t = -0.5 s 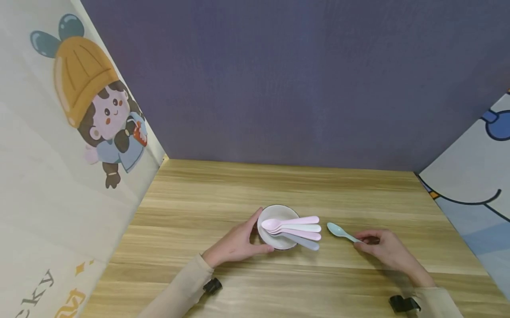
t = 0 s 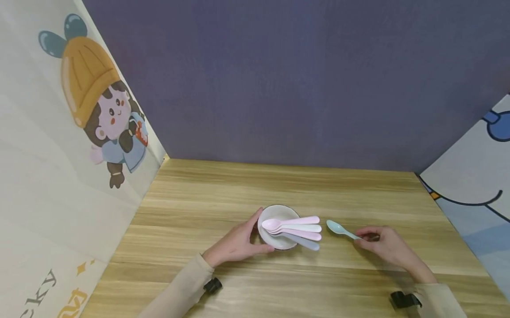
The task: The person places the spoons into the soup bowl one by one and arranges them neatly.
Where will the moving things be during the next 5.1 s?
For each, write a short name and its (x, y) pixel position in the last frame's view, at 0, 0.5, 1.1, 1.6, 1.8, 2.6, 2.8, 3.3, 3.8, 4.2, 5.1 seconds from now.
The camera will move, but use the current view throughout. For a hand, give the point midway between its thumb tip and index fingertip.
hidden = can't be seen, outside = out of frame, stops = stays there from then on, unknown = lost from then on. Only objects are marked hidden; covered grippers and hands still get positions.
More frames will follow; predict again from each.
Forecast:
mint green plastic spoon: (349, 234) (348, 232) (346, 226) (343, 220) (341, 216) (332, 214) (330, 213) (325, 212) (318, 214) (313, 213) (293, 214)
right hand: (359, 242) (357, 239) (355, 234) (353, 226) (351, 223) (341, 218) (339, 218) (334, 216) (327, 219) (321, 217) (300, 217)

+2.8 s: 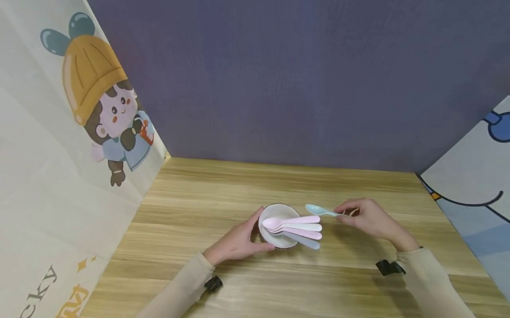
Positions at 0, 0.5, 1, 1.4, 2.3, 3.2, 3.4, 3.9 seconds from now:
mint green plastic spoon: (330, 213) (324, 211) (318, 214) (313, 213) (293, 213) (290, 215) stops
right hand: (338, 218) (334, 216) (327, 219) (320, 217) (300, 217) (296, 218) stops

